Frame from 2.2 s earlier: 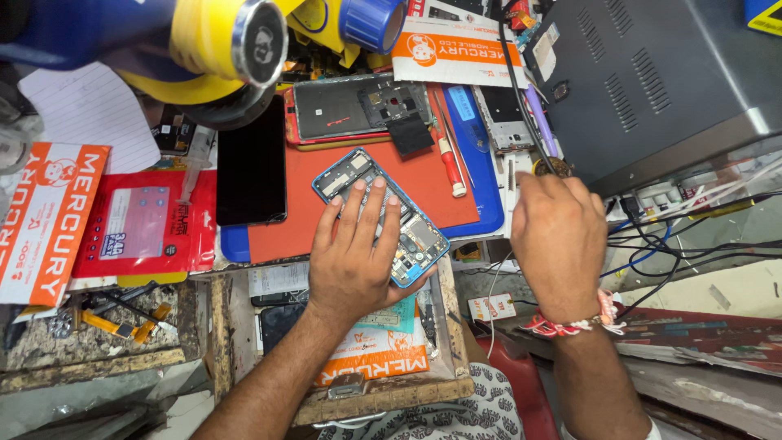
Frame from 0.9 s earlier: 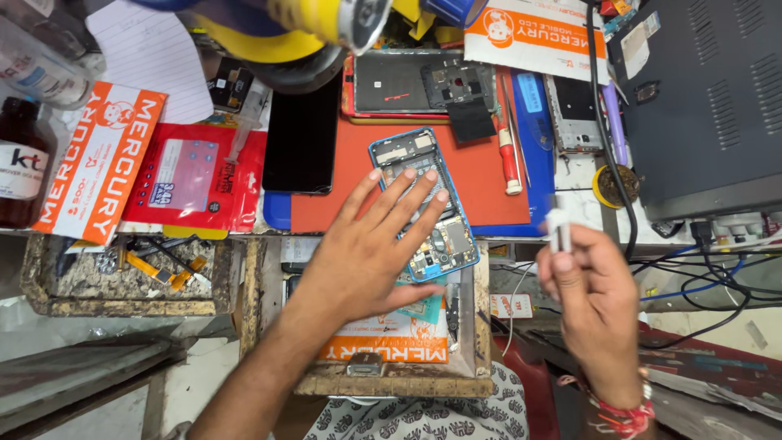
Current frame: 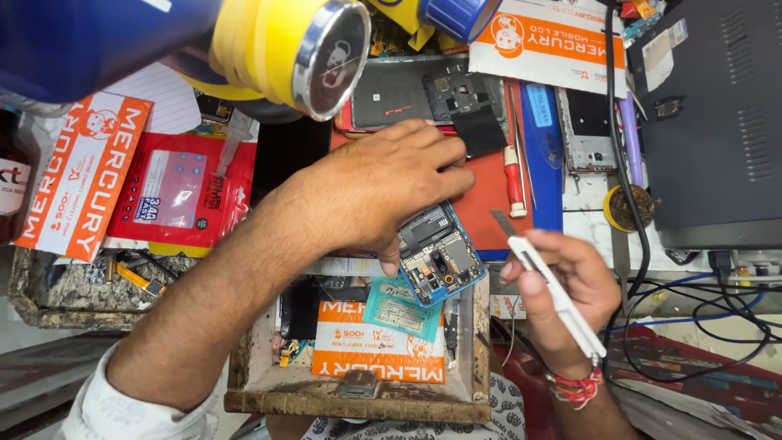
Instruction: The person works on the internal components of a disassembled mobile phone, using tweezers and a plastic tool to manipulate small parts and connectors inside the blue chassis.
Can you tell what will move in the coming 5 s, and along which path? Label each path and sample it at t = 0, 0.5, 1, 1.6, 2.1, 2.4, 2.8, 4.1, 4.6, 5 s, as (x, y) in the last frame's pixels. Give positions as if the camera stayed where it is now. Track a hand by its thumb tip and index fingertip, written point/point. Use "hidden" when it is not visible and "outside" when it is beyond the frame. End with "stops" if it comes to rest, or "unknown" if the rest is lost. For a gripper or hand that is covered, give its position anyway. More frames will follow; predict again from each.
opened blue phone chassis: (422, 230) (414, 229) (415, 237) (414, 242) (411, 241) stops
white utility knife: (552, 291) (565, 280) (552, 285) (554, 272) (546, 272) (545, 272) (545, 273) (530, 288) (543, 277) (531, 291)
left hand: (388, 268)/(460, 189) (408, 280)/(427, 207) (422, 270)/(427, 221) (425, 283)/(422, 223) (422, 280)/(418, 226) stops
right hand: (534, 275)/(540, 245) (507, 255)/(518, 241) (477, 251)/(497, 245) (477, 244)/(495, 242) (475, 242)/(492, 241) (474, 243)/(492, 244) (474, 242)/(493, 243) (464, 254)/(479, 249) (472, 246)/(492, 246) (464, 255)/(479, 250)

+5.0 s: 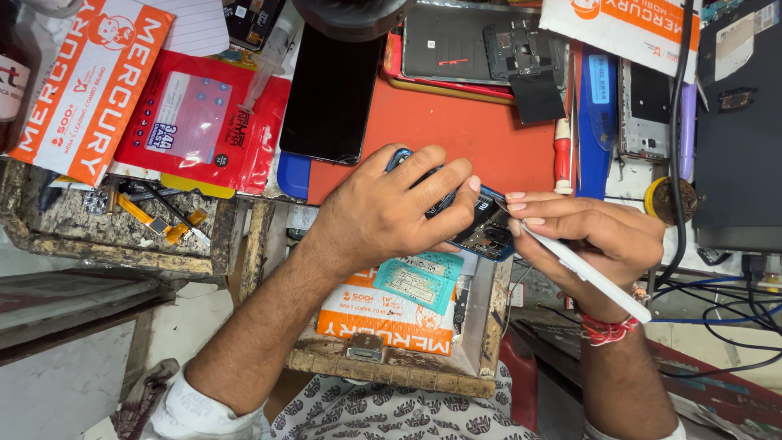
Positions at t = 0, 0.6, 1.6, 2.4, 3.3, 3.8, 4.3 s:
white utility knife: (578, 265) (581, 266) (592, 250) (571, 269) (586, 260) (565, 275) (589, 261)
right hand: (510, 223)/(529, 219) (513, 223)/(533, 219) (523, 212)/(544, 214) (507, 223)/(530, 220) (514, 217)/(538, 221) (507, 227)/(529, 223) (515, 218)/(537, 221)

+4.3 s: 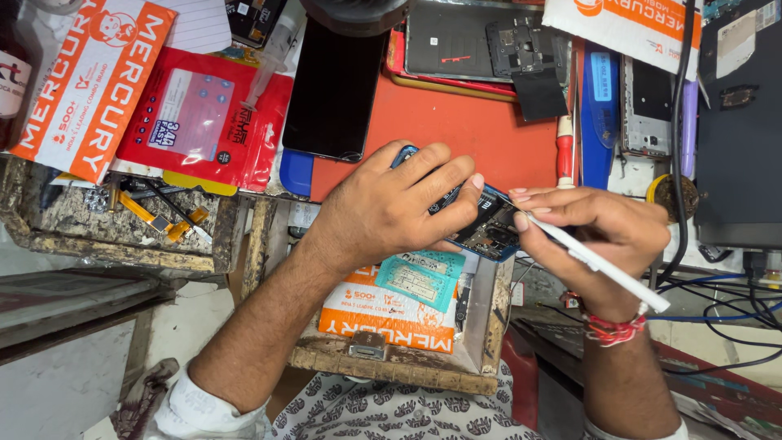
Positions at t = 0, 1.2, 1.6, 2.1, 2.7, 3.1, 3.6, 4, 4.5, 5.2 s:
white utility knife: (590, 258) (576, 269) (573, 270) (588, 258) (571, 273) (562, 273) (577, 269) (590, 258) (589, 257) (605, 257)

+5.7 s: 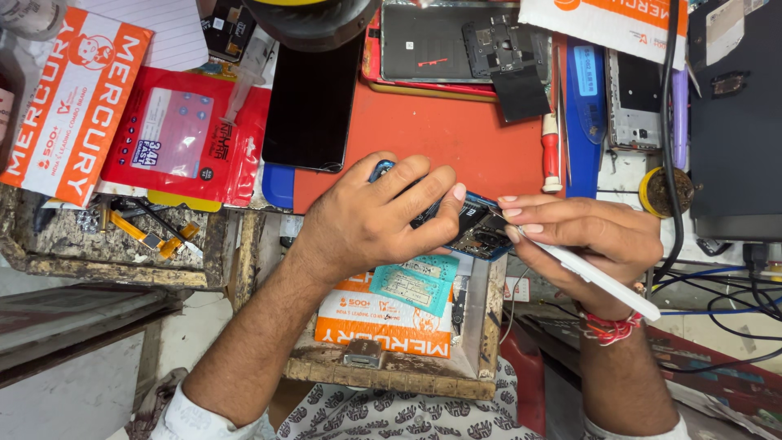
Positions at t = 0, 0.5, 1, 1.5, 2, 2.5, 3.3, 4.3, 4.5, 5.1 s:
white utility knife: (583, 266) (580, 265) (579, 261) (572, 264) (561, 272) (564, 270) (574, 265) (558, 271) (557, 273) (553, 277)
left hand: (454, 244)/(451, 198) (456, 240)/(451, 197) (453, 245)/(448, 198) (447, 250)/(448, 199) (453, 242)/(448, 200) (448, 248)/(448, 199) (445, 252)/(448, 197) stops
right hand: (509, 231)/(530, 229) (506, 228)/(527, 225) (503, 222)/(524, 222) (500, 225)/(521, 223) (495, 232)/(515, 226) (497, 228)/(520, 226) (502, 222)/(521, 223) (491, 223)/(517, 226) (491, 225)/(514, 226) (491, 224)/(513, 230)

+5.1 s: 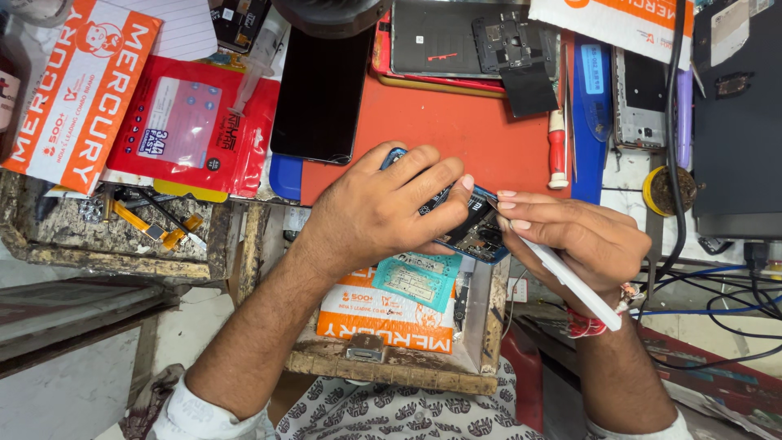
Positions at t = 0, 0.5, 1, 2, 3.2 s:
white utility knife: (562, 271) (577, 266) (565, 272) (572, 276) (578, 283)

